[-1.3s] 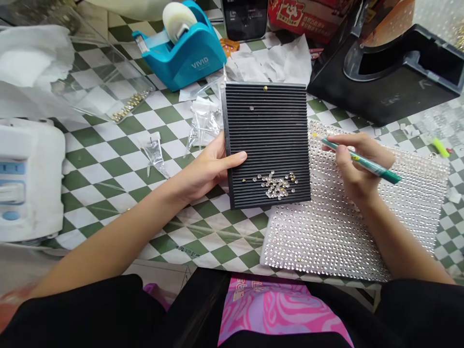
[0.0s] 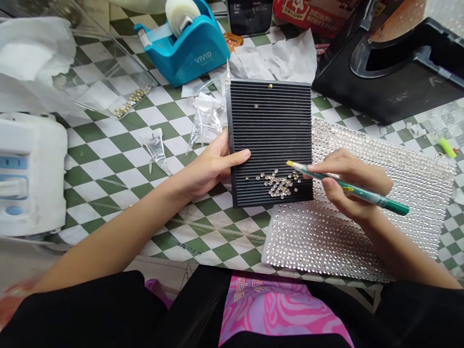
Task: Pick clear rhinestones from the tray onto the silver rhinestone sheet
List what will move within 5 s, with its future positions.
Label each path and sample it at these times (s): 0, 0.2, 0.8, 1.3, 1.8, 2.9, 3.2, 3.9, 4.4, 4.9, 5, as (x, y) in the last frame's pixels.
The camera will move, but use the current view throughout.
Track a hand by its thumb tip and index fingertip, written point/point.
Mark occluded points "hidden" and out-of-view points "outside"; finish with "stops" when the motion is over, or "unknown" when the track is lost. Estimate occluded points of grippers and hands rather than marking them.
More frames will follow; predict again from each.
black grooved rhinestone tray: (270, 143) (270, 143) (270, 143) (270, 142) (271, 141) (271, 141) (271, 141) (263, 133) stops
green rhinestone picker pen: (348, 188) (334, 194) (347, 187) (364, 150) (376, 165) (330, 198) (332, 198) (360, 151) (361, 162) (354, 149) (357, 149)
left hand: (257, 152)/(257, 128) (257, 151)/(256, 128) (258, 153)/(256, 128) (258, 152)/(256, 129) (258, 150)/(257, 127) (258, 156)/(258, 125) (258, 154)/(257, 125) (250, 144)/(251, 121) (250, 143)/(251, 120) stops
right hand: (316, 180)/(301, 175) (307, 186)/(292, 185) (317, 175)/(307, 168) (337, 140)/(329, 136) (348, 151)/(336, 145) (303, 187)/(285, 190) (305, 189)/(288, 188) (338, 140)/(328, 135) (336, 151)/(324, 143) (334, 139)/(322, 136) (335, 138)/(323, 136)

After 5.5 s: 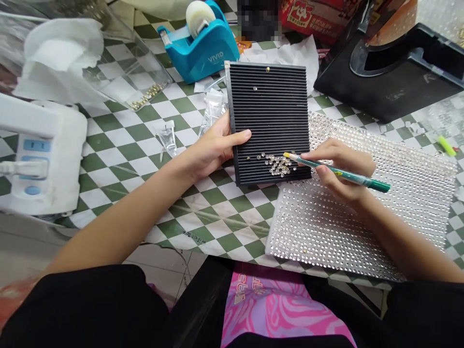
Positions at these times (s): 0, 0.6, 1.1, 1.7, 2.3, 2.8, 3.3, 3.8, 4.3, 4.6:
green rhinestone picker pen: (337, 171) (351, 163) (358, 141) (338, 180) (333, 179) (334, 180) (355, 141) (360, 155) (335, 181) (347, 177)
right hand: (311, 168)/(300, 161) (331, 152)/(316, 147) (335, 129)/(327, 132) (317, 167)/(305, 171) (309, 168)/(297, 174) (307, 171)/(298, 175) (330, 128)/(325, 130) (331, 140)/(322, 139) (308, 173)/(297, 177) (320, 163)/(309, 167)

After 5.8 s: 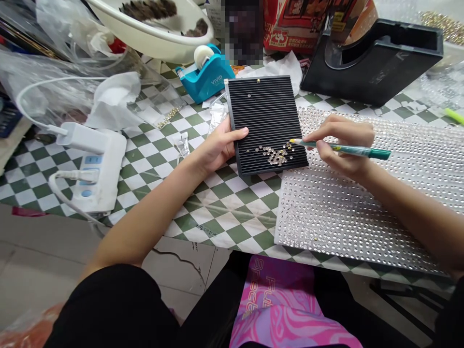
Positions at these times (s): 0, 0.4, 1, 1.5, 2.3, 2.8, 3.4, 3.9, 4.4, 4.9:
green rhinestone picker pen: (339, 148) (332, 154) (343, 130) (341, 130) (339, 129) (352, 141) (351, 148) (346, 149) (359, 126) (345, 128)
right hand: (313, 144)/(303, 149) (302, 154)/(296, 156) (316, 124)/(313, 125) (314, 124)/(312, 128) (317, 124)/(309, 115) (305, 139)/(313, 141) (306, 146)/(309, 153) (305, 151)/(306, 158) (319, 119)/(321, 123) (309, 125)/(314, 128)

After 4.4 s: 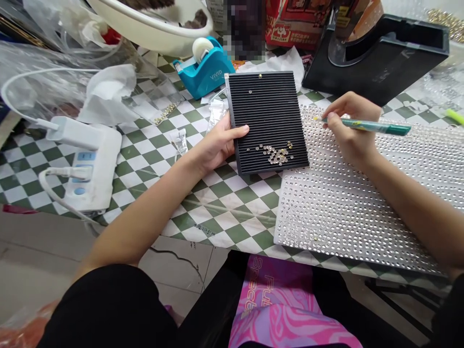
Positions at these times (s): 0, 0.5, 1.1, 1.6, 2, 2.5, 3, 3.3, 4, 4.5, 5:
black grooved rhinestone tray: (267, 122) (267, 122) (266, 122) (266, 122) (267, 122) (265, 120) (253, 109) stops
green rhinestone picker pen: (362, 125) (348, 127) (349, 144) (349, 143) (360, 121) (362, 119) (348, 95) (324, 111) (321, 124) (324, 120) (351, 97)
left hand: (254, 129)/(253, 112) (255, 129)/(255, 111) (255, 130)/(255, 111) (256, 129)/(256, 109) (255, 129)/(255, 111) (253, 128)/(254, 108) (242, 116)/(243, 98) (244, 117)/(244, 99) (242, 118)/(241, 100) stops
right hand: (321, 117)/(324, 122) (311, 123)/(316, 126) (301, 141)/(313, 147) (301, 137)/(318, 145) (318, 116)/(334, 124) (320, 113)/(336, 122) (299, 100)/(307, 102) (284, 114)/(287, 121) (285, 127)/(285, 131) (284, 125)/(289, 130) (306, 98)/(314, 109)

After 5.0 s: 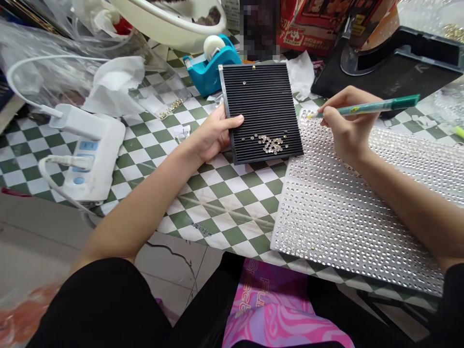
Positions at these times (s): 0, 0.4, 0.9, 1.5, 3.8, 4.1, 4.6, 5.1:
black grooved rhinestone tray: (261, 112) (261, 113) (261, 112) (261, 113) (263, 113) (275, 113) (270, 121) (270, 120)
green rhinestone picker pen: (361, 108) (351, 112) (335, 134) (336, 133) hidden (396, 106) (339, 142) (375, 115)
left hand: (248, 119)/(249, 99) (250, 120)/(249, 100) (249, 119)/(249, 103) (251, 119)/(250, 101) (248, 117)/(245, 99) (262, 116)/(259, 99) (260, 122)/(257, 107) (258, 123)/(257, 107)
right hand: (315, 105)/(322, 117) (309, 113)/(319, 124) (293, 134)/(290, 132) (296, 131)/(292, 136) outside (351, 105)/(345, 106) (309, 144)/(308, 147) (332, 113)/(332, 119)

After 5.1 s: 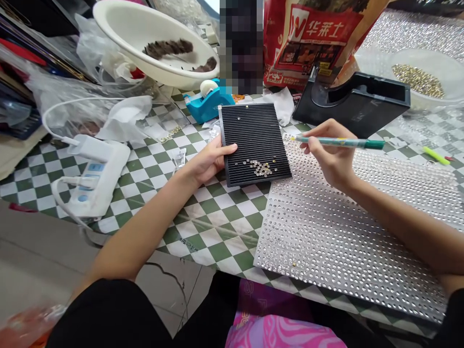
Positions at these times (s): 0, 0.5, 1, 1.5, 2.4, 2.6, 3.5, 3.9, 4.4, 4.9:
green rhinestone picker pen: (337, 142) (320, 149) (321, 150) (318, 151) (319, 148) (319, 148) (320, 149) (321, 156) (313, 171) (312, 171)
right hand: (303, 140)/(304, 145) (295, 148)/(296, 153) (295, 148)/(296, 154) (295, 151)/(294, 156) (296, 147)/(294, 153) (295, 147)/(294, 152) (298, 149)/(298, 153) (296, 154)/(292, 155) (287, 174)/(283, 175) (286, 173)/(282, 175)

